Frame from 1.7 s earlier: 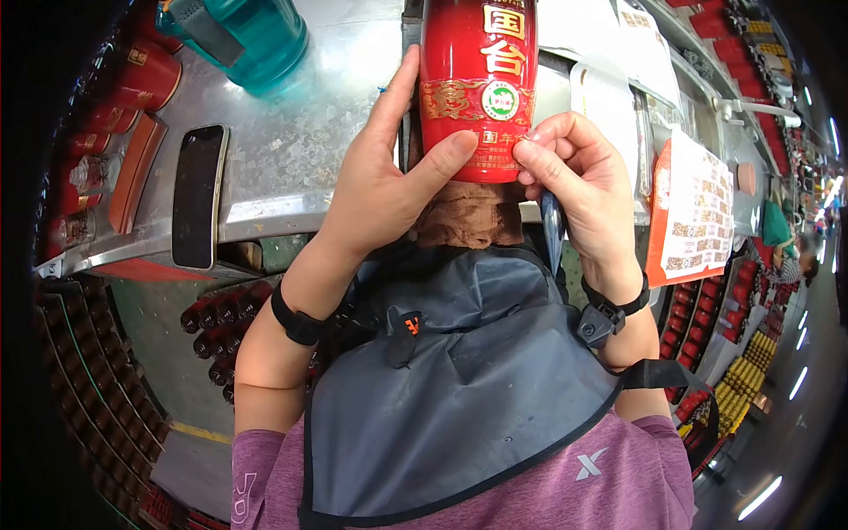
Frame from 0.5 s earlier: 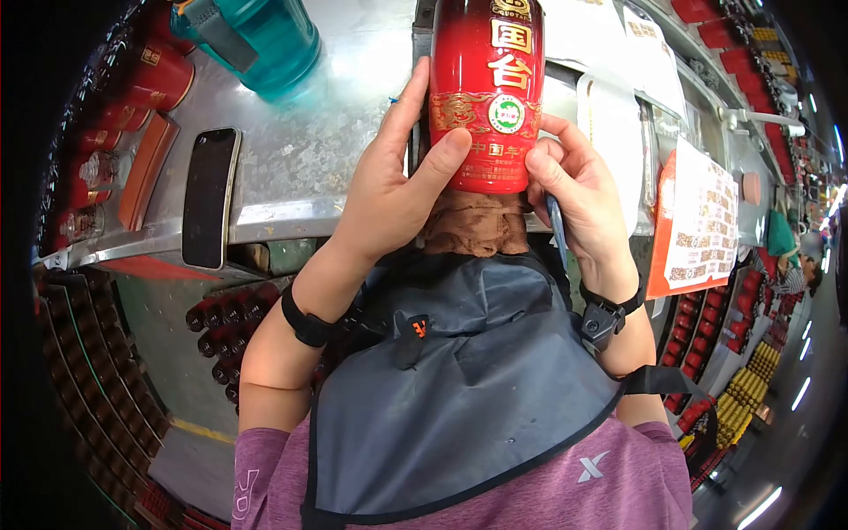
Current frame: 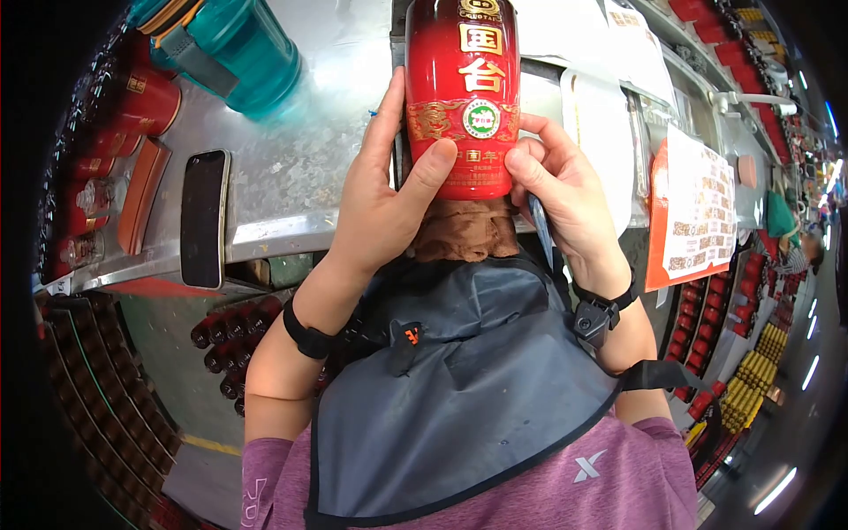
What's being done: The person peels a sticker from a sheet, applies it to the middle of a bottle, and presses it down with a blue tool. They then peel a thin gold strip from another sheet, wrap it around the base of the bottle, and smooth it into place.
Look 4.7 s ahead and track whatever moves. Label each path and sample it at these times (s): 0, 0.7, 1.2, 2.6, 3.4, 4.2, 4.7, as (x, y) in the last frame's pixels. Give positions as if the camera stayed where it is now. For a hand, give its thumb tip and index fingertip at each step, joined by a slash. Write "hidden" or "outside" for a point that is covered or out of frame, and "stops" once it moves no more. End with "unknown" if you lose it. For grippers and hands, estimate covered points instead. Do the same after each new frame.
blue plastic scraper card: (541, 228) (571, 147) (574, 150) (500, 193) (512, 177) (564, 166) (541, 151)
left hand: (449, 146)/(405, 80) (451, 143)/(404, 77) (459, 161)/(397, 79) (468, 200)/(400, 72) (464, 189)/(417, 72) stops
right hand: (506, 152)/(499, 123) (559, 147)/(562, 118) (561, 156)/(563, 125) (518, 202)/(477, 169) (529, 229)/(480, 179) (557, 197)/(546, 149) (529, 163)/(527, 126)

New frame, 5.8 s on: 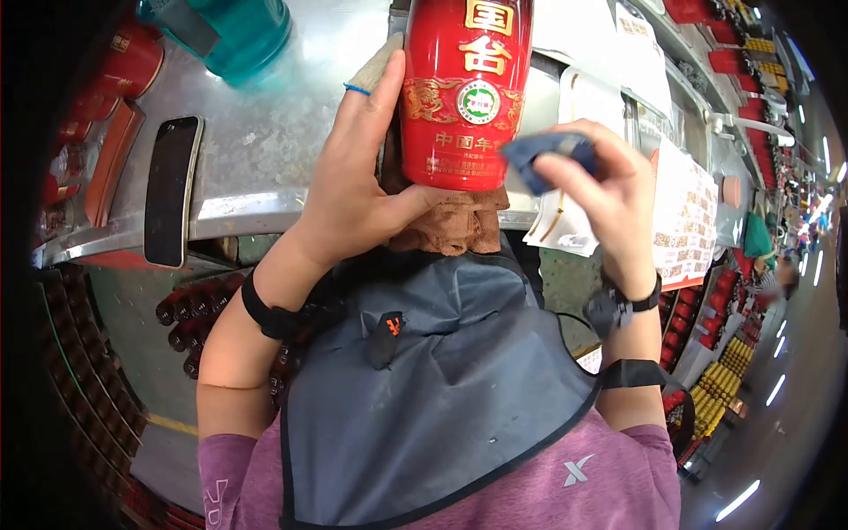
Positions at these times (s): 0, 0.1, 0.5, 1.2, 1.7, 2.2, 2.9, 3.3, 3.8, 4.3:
blue plastic scraper card: (546, 159) (583, 141) (488, 205) (482, 200) (618, 169) (603, 164) (614, 193) (615, 209) (614, 230) (554, 267)
thin gold strip: (560, 201) (560, 201) (560, 201) (560, 201) (560, 201) (580, 158) (581, 173) (585, 176) (584, 210) (473, 259)
left hand: (443, 184)/(402, 54) (443, 180)/(403, 52) (445, 177)/(413, 51) (445, 179)/(415, 52) (438, 177)/(409, 52) (443, 177)/(410, 52) (448, 181)/(414, 53) (448, 180)/(412, 56) (417, 223)/(391, 79) (461, 297)/(465, 229)
right hand: (549, 161)/(555, 136) (557, 166)/(561, 131) (537, 202)/(512, 155) (510, 233)/(476, 195) (608, 113)/(601, 138) (584, 122)/(590, 123) (595, 149)/(597, 145) (599, 164)/(602, 163) (587, 169)/(590, 163) (502, 262)/(508, 263)

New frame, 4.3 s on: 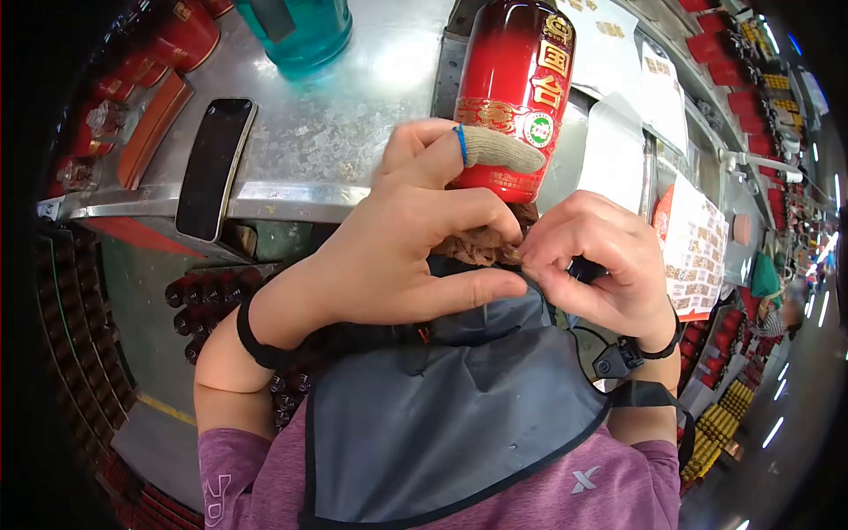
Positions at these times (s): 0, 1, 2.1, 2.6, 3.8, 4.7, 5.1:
blue plastic scraper card: (583, 270) (580, 267) (576, 262) (575, 259) (572, 257) (568, 248) (569, 250)
thin gold strip: (518, 254) (518, 194) (510, 191) (505, 190) (384, 190) (385, 187) (386, 179)
left hand: (499, 293)/(509, 232) (467, 193)/(453, 186) (465, 189)/(446, 187) (460, 186)/(442, 186) (469, 195)/(452, 104) (450, 199)/(453, 122) (480, 242)/(509, 214)
right hand: (538, 265)/(545, 263) (536, 203)/(545, 207) (529, 199)/(541, 206) (529, 198)/(539, 204) (533, 195)/(547, 203) (536, 193)/(541, 198) (538, 193)/(539, 197)

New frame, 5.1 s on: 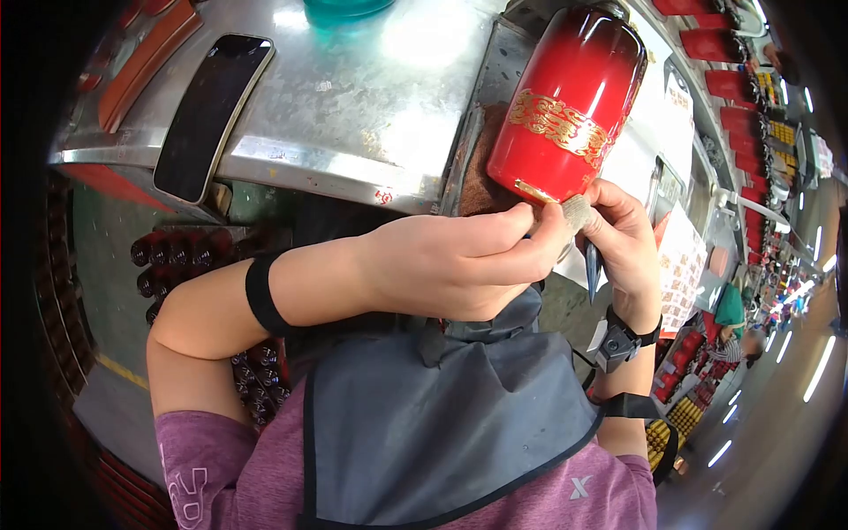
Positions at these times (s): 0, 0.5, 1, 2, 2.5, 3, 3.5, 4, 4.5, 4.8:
red liquor bottle with gold lettering: (570, 106) (569, 107) (569, 109) (568, 109) (559, 109) (554, 112) (552, 111) (556, 111) (558, 107) (556, 104)
blue plastic scraper card: (592, 268) (591, 265) (592, 268) (596, 270) (597, 268) (607, 282) (600, 276) (597, 271) stops
thin gold strip: (535, 192) (553, 204) (564, 209) (547, 203) (538, 200) (557, 209) (536, 201) (555, 208) (556, 206) (550, 204)
left hand: (517, 249)/(551, 225) (476, 246)/(519, 223) (484, 242)/(531, 226) (527, 196)/(595, 135) (507, 203)/(546, 146) (539, 201)/(598, 167) (521, 198)/(572, 127) (505, 230)/(545, 225) (504, 232)/(547, 226) (538, 225)/(588, 206)
right hand: (573, 207)/(570, 210) (568, 205)/(569, 213) (567, 209)/(564, 215) (570, 211)/(571, 222) (572, 208)/(573, 218) (583, 221)/(580, 227) (574, 215)/(570, 219) (569, 207)/(563, 214) stops

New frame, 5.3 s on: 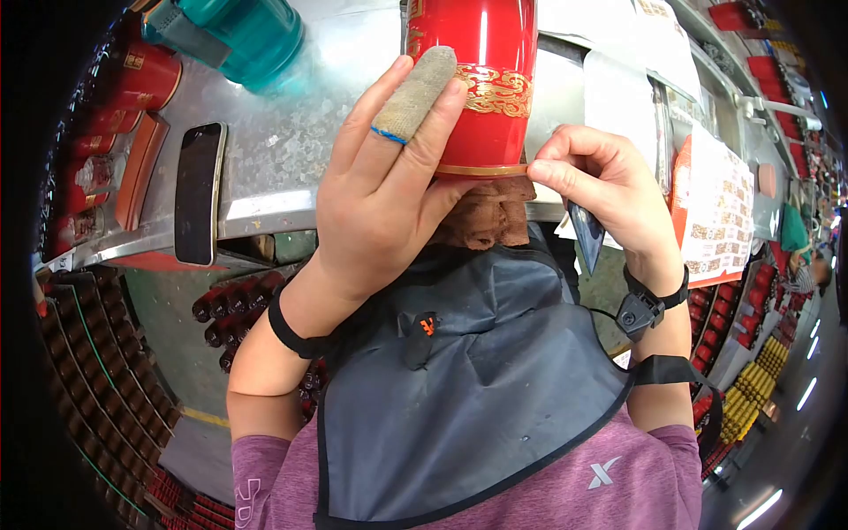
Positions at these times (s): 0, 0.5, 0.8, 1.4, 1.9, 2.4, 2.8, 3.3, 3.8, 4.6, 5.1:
red liquor bottle with gold lettering: (472, 69) (473, 66) (477, 63) (479, 67) (477, 68) (476, 68) (481, 70) (481, 72) (488, 71) (542, 52) (516, 57)
blue plastic scraper card: (586, 235) (574, 230) (575, 231) (582, 237) (577, 230) (571, 228) (592, 251) (587, 244) (577, 236) (573, 231) (580, 240)
thin gold strip: (484, 170) (492, 171) (498, 169) (501, 170) (477, 170) (507, 169) (486, 170) (483, 170) (478, 171) (492, 173) (495, 171)
left hand: (458, 176)/(469, 87) (448, 212)/(471, 190) (477, 215)/(516, 203) (478, 171)/(505, 105) (464, 173)/(436, 78) (445, 215)/(487, 201) (466, 174)/(455, 99) (462, 172)/(450, 90) (453, 174)/(448, 107) (446, 219)/(481, 197) (466, 168)/(510, 107)

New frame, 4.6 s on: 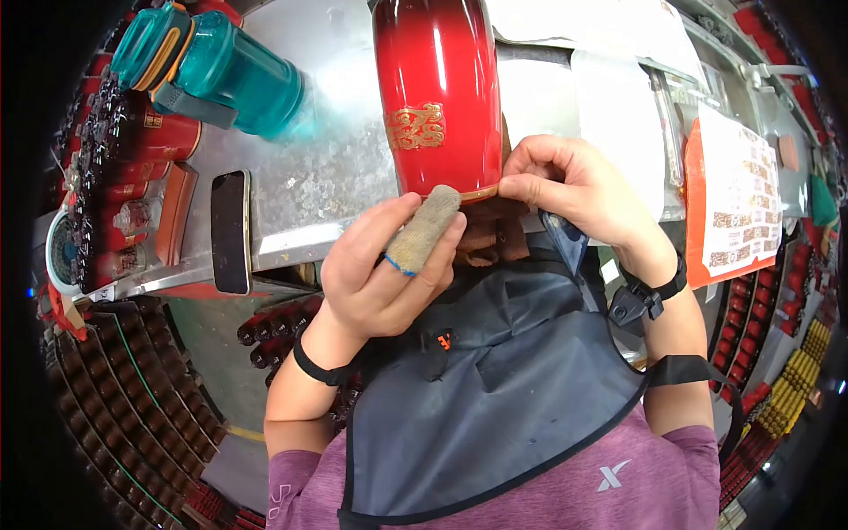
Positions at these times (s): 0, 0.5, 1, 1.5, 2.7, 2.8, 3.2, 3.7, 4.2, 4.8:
thin gold strip: (476, 195) (479, 192) (462, 194) (488, 191) (467, 201) (458, 201) (454, 203) (463, 197) hidden hidden
left hand: (438, 242)/(463, 219) (452, 193)/(471, 133) (449, 197)/(417, 127) (443, 238)/(477, 220) (441, 252)/(445, 217) (439, 255)/(424, 208) (408, 230)/(365, 169) (448, 254)/(394, 29) unknown
right hand: (502, 187)/(509, 192) (507, 188)/(513, 195) (499, 185)/(513, 195) (500, 187)/(511, 196) (496, 194)/(510, 205) (496, 193)/(511, 205) (493, 194)/(506, 207) (493, 194)/(506, 205) (490, 191)/(501, 201) (489, 195)/(479, 194)

